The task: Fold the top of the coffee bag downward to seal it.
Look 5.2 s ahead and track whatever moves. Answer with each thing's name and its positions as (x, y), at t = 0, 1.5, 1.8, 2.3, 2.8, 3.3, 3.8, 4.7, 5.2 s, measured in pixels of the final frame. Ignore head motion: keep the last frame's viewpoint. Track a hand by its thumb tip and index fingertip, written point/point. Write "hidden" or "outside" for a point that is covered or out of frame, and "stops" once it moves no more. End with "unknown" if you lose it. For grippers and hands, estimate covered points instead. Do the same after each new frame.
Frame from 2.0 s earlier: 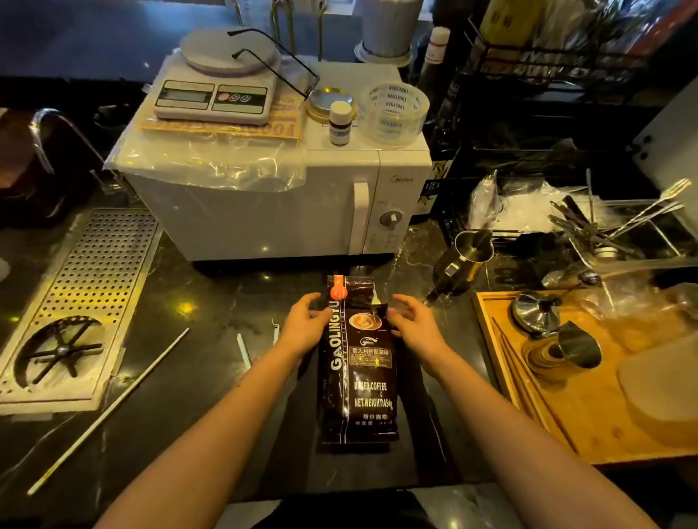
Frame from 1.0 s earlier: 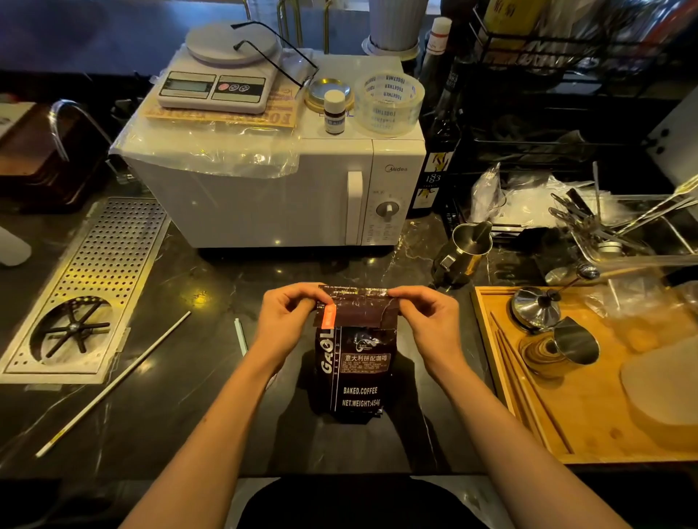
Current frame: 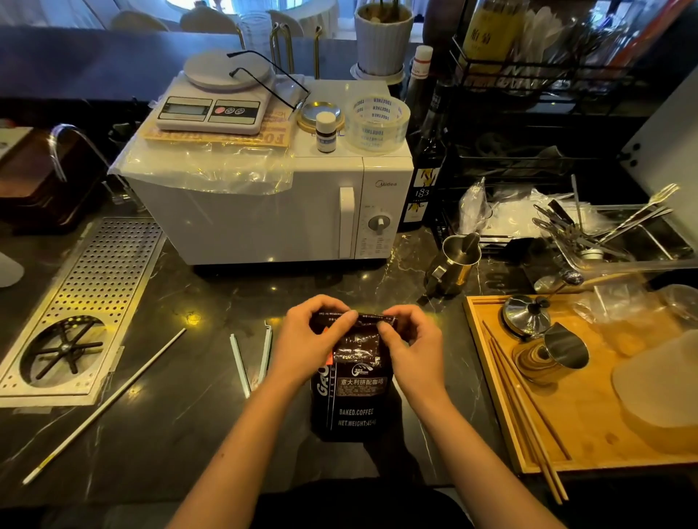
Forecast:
left hand: (352, 315)/(350, 312) (333, 309)/(341, 309) (327, 307)/(339, 310) (343, 313)/(344, 315) (343, 315)/(345, 316) (340, 316)/(343, 312) (348, 325)/(349, 322) (333, 335)/(339, 329) (326, 334)/(331, 326)
right hand: (381, 323)/(383, 317) (372, 305)/(365, 318) (379, 304)/(366, 317) (366, 304)/(363, 301) (355, 313)/(354, 315) (356, 314)/(355, 321) (355, 322)/(356, 327) (371, 327)/(366, 331) (373, 329)/(375, 330)

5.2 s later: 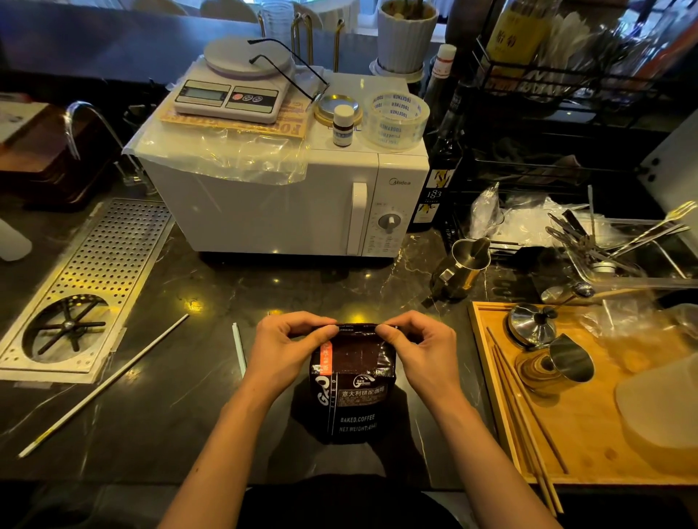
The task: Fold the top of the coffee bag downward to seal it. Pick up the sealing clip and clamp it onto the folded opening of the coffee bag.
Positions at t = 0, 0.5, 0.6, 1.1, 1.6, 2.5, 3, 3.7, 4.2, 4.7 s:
dark brown coffee bag: (354, 384) (356, 383) (356, 382) (355, 383) (353, 379) (315, 380) (161, 405) (148, 385) (267, 350) (337, 349)
light blue sealing clip: (239, 350) (239, 350) (239, 350) (239, 350) (239, 350) (239, 350) (239, 350) (244, 350) (326, 280) (375, 277)
left hand: (331, 329)/(335, 321) (327, 328)/(334, 322) (327, 327)/(334, 321) (337, 334)/(339, 330) (341, 340)/(341, 327) (288, 350)/(288, 336) (126, 385)/(109, 376) (120, 370)/(103, 359) (247, 325)/(244, 311) (317, 319)/(320, 307)
right hand: (378, 327)/(380, 329) (388, 326)/(382, 326) (386, 329)/(383, 322) (380, 334)/(381, 325) (372, 336)/(369, 329) (328, 339)/(323, 328) (246, 339)/(248, 328) (246, 378)/(260, 377) (341, 318)/(341, 320) (392, 318)/(390, 309)

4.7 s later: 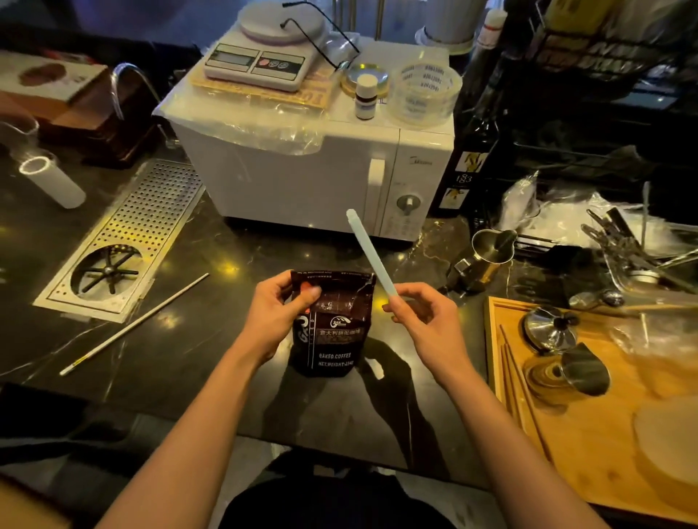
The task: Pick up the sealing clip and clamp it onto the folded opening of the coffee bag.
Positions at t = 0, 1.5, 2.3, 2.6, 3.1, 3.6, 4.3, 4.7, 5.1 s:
light blue sealing clip: (373, 256) (316, 289) (315, 289) (316, 289) (315, 285) (317, 280) (317, 286) stops
left hand: (317, 292)/(320, 280) (312, 296)/(289, 259) (310, 294)/(300, 271) (313, 300)/(301, 272) (288, 288)/(290, 272) (290, 279)/(290, 271) (301, 288)/(302, 271) (305, 287)/(309, 267) (305, 293)/(311, 272)
right hand: (389, 300)/(388, 291) (356, 290)/(356, 273) (349, 289)/(350, 273) (350, 290)/(349, 273) (352, 290)/(356, 273) (354, 286)/(357, 270) (348, 290)/(349, 274) (327, 289)/(327, 273) (321, 296)/(324, 278)

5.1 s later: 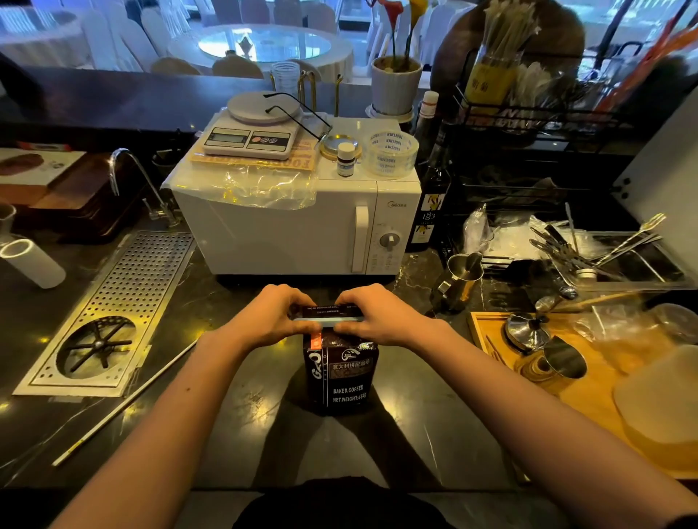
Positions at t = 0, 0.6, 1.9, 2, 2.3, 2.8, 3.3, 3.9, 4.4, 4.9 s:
left hand: (319, 326)/(319, 308) (321, 340)/(319, 323) (328, 337)/(325, 323) (325, 335)/(322, 322) (317, 328)/(311, 313) (306, 322)/(304, 313) (303, 326)/(304, 315) (323, 324)/(319, 313) (332, 323)/(323, 306) (327, 323)/(322, 313)
right hand: (334, 327)/(333, 312) (332, 340)/(329, 323) (360, 332)/(352, 316) (359, 330)/(353, 315) (362, 326)/(367, 314) (370, 320)/(366, 311) (369, 319)/(365, 311) (349, 322)/(351, 313) (346, 321)/(349, 307) (351, 319)/(352, 307)

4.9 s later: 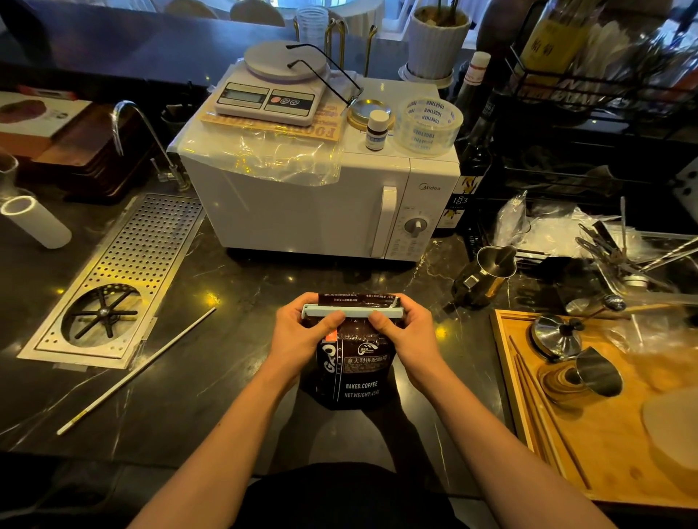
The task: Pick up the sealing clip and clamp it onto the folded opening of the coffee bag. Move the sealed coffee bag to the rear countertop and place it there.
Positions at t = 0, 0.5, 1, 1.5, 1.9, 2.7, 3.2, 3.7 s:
dark brown coffee bag: (357, 352) (356, 353) (357, 353) (356, 348) (357, 345) (356, 339) (361, 287) (388, 184)
light blue sealing clip: (352, 312) (353, 314) (352, 315) (353, 308) (353, 301) (353, 297) (357, 243) (387, 114)
left hand: (343, 316)/(338, 305) (351, 333)/(336, 311) (350, 377)/(323, 327) (349, 374)/(324, 331) (348, 361)/(318, 321) (349, 339)/(319, 290) (354, 289)/(315, 236) (383, 203)/(344, 143)
right hand: (369, 314)/(371, 301) (373, 325)/(371, 310) (372, 356)/(385, 323) (368, 376)/(386, 331) (368, 368)/(390, 322) (370, 356)/(387, 318) (379, 302)/(399, 263) (410, 204)/(442, 161)

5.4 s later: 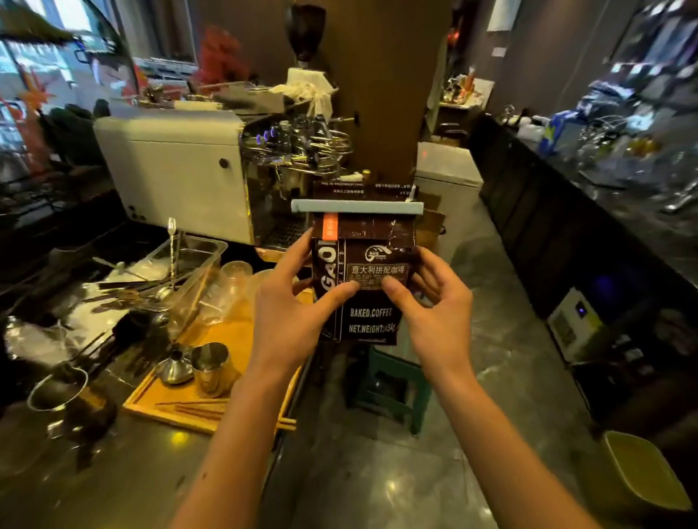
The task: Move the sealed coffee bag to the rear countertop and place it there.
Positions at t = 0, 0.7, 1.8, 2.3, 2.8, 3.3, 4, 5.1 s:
dark brown coffee bag: (363, 264) (642, 266) (616, 181) (621, 171) (654, 164) (651, 156) (693, 188) outside
light blue sealing clip: (358, 206) (657, 218) (625, 155) (629, 151) (662, 146) (661, 142) outside outside
left hand: (360, 284)/(324, 225) (633, 278)/(614, 223) (609, 187)/(599, 159) (616, 176)/(609, 154) (651, 166)/(642, 148) (646, 158)/(643, 144) (684, 186)/(685, 183) outside
right hand: (389, 279)/(411, 243) (660, 285)/(690, 261) (627, 188)/(646, 178) (628, 179)/(644, 171) (661, 171)/(675, 164) (655, 162)/(671, 158) (690, 192)/outside outside

